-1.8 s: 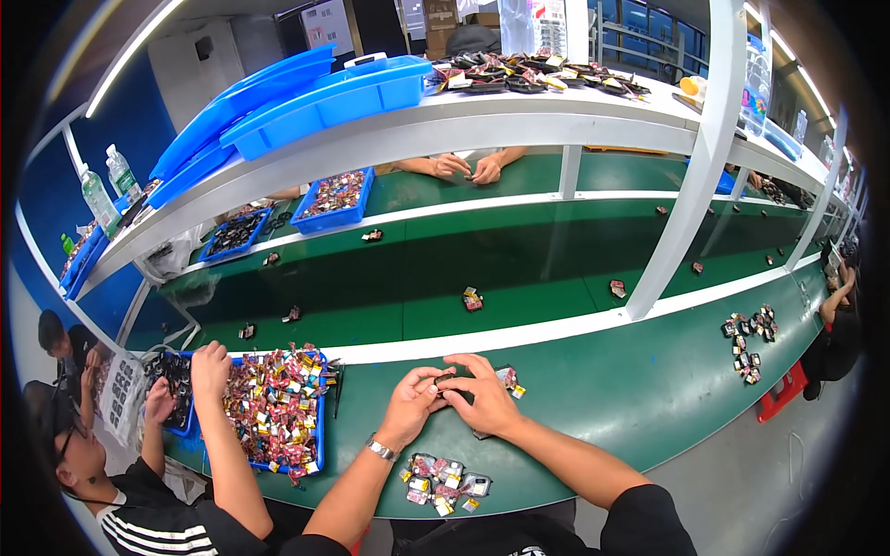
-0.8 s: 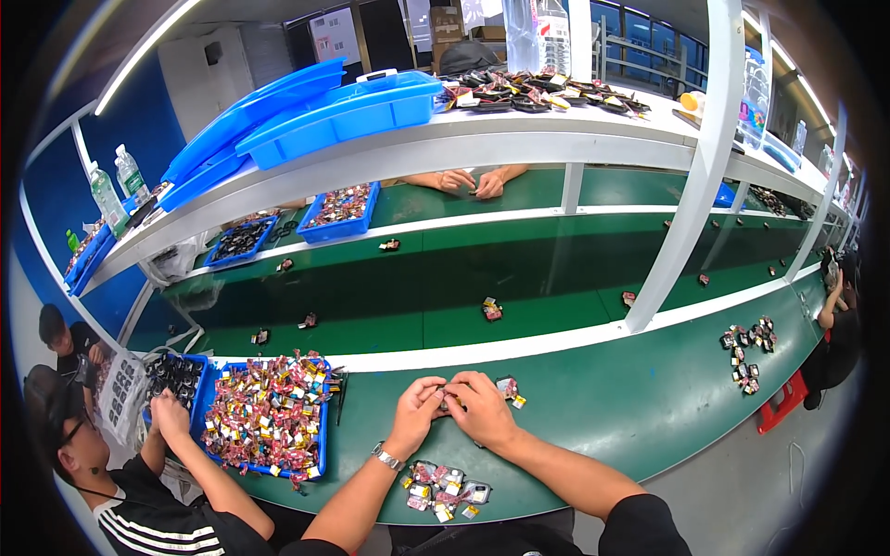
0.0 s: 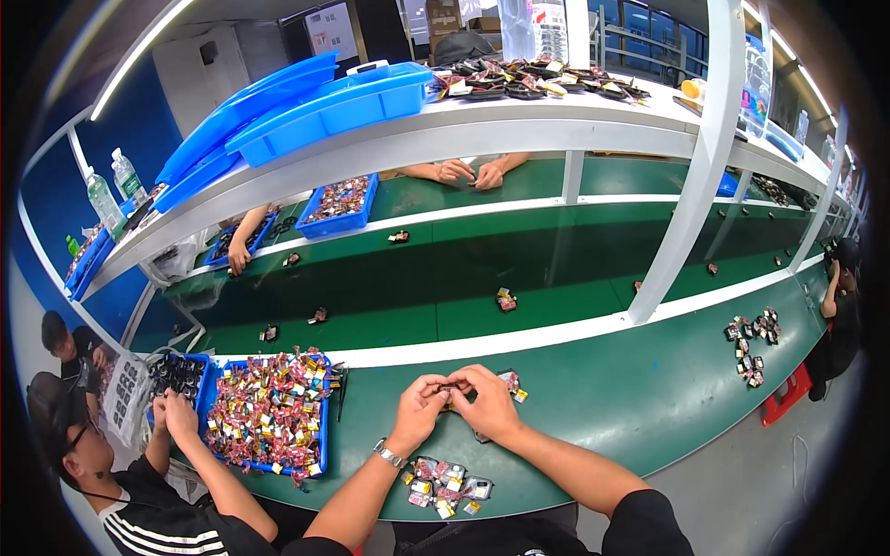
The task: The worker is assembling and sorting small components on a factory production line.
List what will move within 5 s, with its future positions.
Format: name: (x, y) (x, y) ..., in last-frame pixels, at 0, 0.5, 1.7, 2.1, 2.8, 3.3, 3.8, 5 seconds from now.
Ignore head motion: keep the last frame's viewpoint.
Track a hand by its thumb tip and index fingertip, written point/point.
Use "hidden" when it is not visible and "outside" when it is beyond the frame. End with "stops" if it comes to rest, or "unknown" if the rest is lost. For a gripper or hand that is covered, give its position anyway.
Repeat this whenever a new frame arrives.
small black housing with circuit board and battery: (449, 393) (456, 391) (425, 418) (426, 398) (439, 397) (443, 396) (443, 396) (448, 390)
right hand: (454, 389)/(454, 379) (460, 388)/(459, 378) (473, 404)/(454, 374) (464, 400)/(456, 386) (461, 400)/(461, 394) (459, 399)/(454, 392) stops

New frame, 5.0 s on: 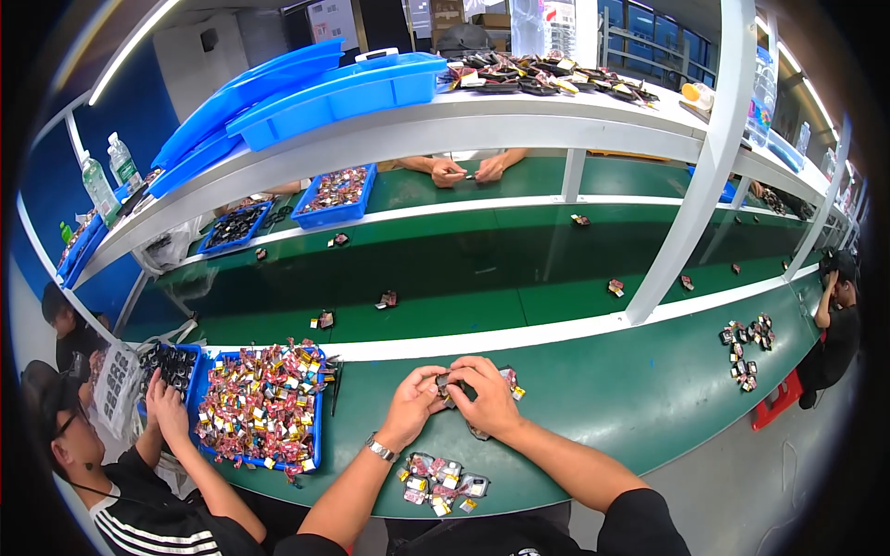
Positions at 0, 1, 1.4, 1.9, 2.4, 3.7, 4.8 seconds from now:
small black housing with circuit board and battery: (449, 388) (455, 392) (457, 389) (486, 309) (578, 295) stops
small black housing with circuit board and battery: (510, 379) (510, 379) (510, 379) (510, 379) (552, 314) (453, 397) (453, 393)
right hand: (452, 390)/(452, 379) (450, 388)/(453, 378) (453, 387)/(455, 380) (509, 298)/(514, 294) (561, 287)/(562, 283) (464, 412)/(459, 403) (458, 398)/(454, 390)

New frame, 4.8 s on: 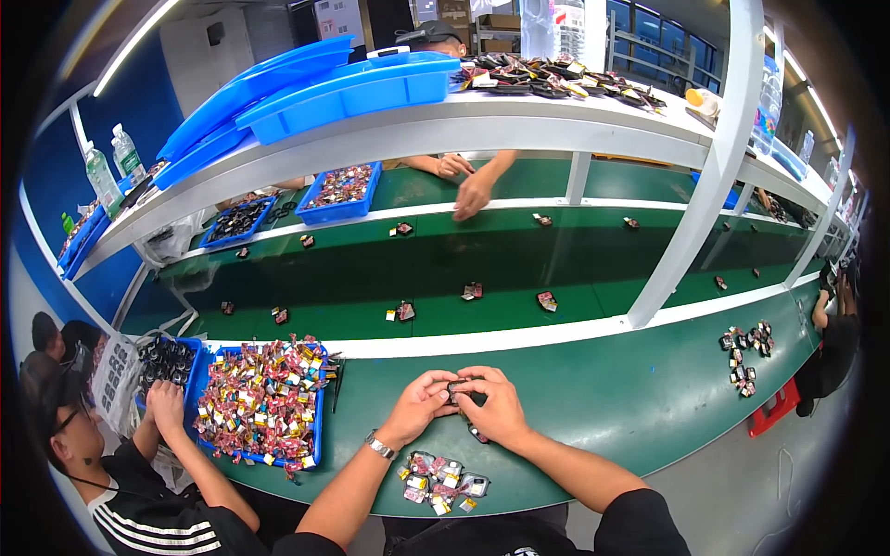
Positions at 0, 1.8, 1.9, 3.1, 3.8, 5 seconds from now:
small black housing with circuit board and battery: (456, 392) (453, 390) (453, 390) (456, 388) (463, 395) (537, 311)
right hand: (460, 398)/(456, 389) (456, 402)/(451, 391) (457, 402)/(451, 391) (458, 396)/(455, 386) (458, 390)/(459, 379) (546, 302)/(550, 294)

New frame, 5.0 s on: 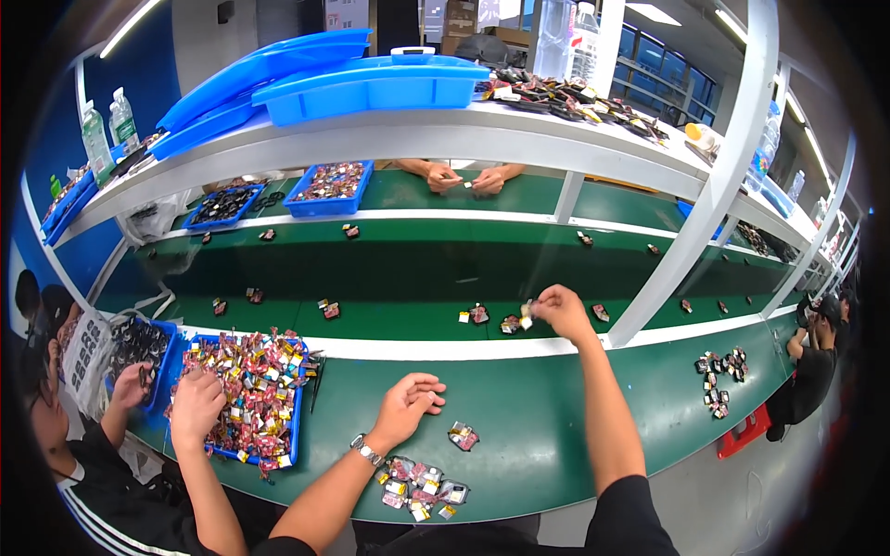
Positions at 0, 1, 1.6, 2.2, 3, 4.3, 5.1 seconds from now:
small black housing with circuit board and battery: (530, 311) (455, 390) (474, 393) (486, 387) (471, 387) (470, 396) (484, 393)
right hand: (530, 315)/(535, 307) (451, 401)/(450, 396) (443, 407)/(441, 400) (437, 407)/(435, 398) (441, 398)/(441, 388) (440, 405)/(439, 397) (438, 396)/(436, 388)

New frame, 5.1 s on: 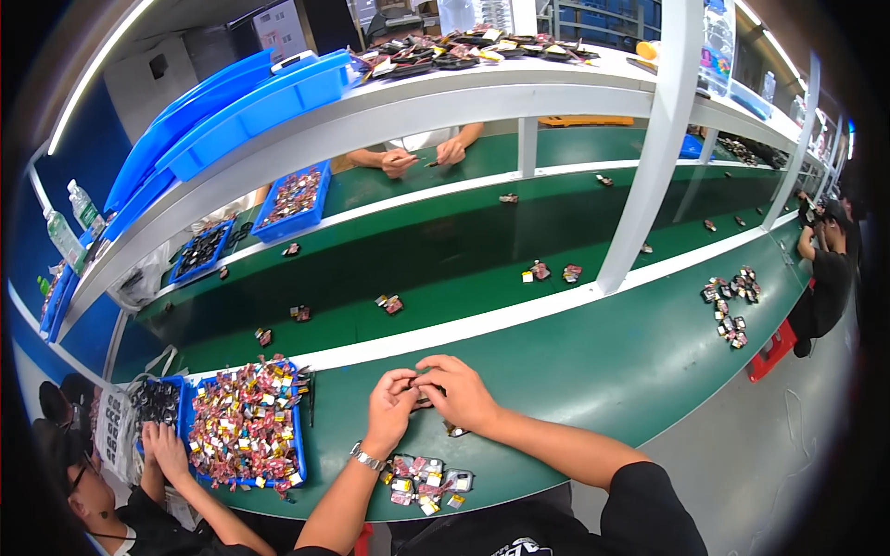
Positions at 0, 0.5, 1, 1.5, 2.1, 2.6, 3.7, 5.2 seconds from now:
small black housing with circuit board and battery: (420, 392) (444, 303) stops
small black housing with circuit board and battery: (538, 271) (538, 271) (545, 272) (416, 404) (405, 388) (414, 391) (418, 395) (422, 391)
left hand: (415, 390)/(415, 372) (417, 387)/(418, 371) (421, 389)/(427, 375) (428, 391)/(439, 376) (417, 383)/(425, 368) (419, 390)/(426, 376) stops
right hand: (427, 387)/(422, 380) (473, 279)/(472, 274) (548, 271)/(554, 253) (447, 397)/(442, 371) (437, 389)/(435, 382) (437, 398)/(433, 394) stops

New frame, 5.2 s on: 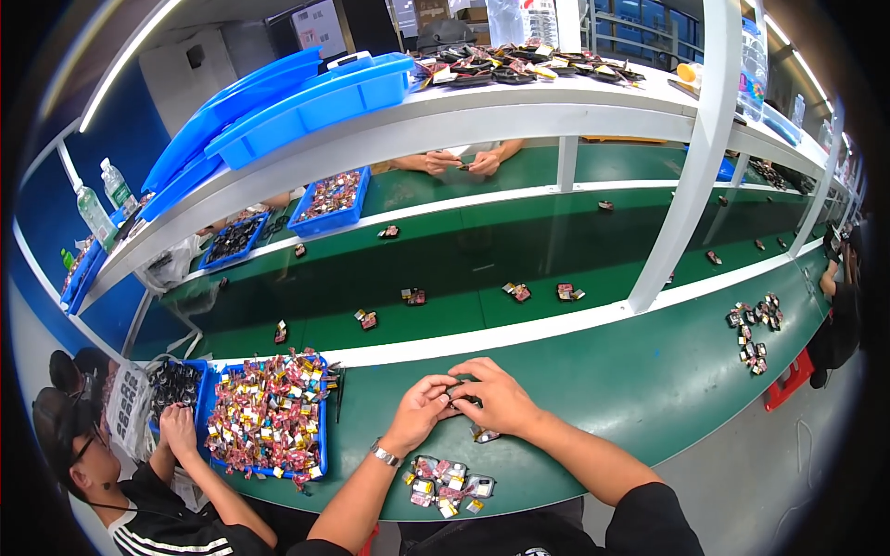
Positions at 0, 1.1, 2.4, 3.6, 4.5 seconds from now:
small black housing with circuit board and battery: (453, 395) (446, 392) (453, 394) (518, 303) (518, 303)
small black housing with circuit board and battery: (517, 292) (517, 292) (517, 292) (579, 287) (440, 397)
right hand: (461, 401)/(458, 394) (457, 403)/(447, 391) (458, 391)/(459, 381) (579, 292)/(591, 276) (471, 406)/(467, 393)

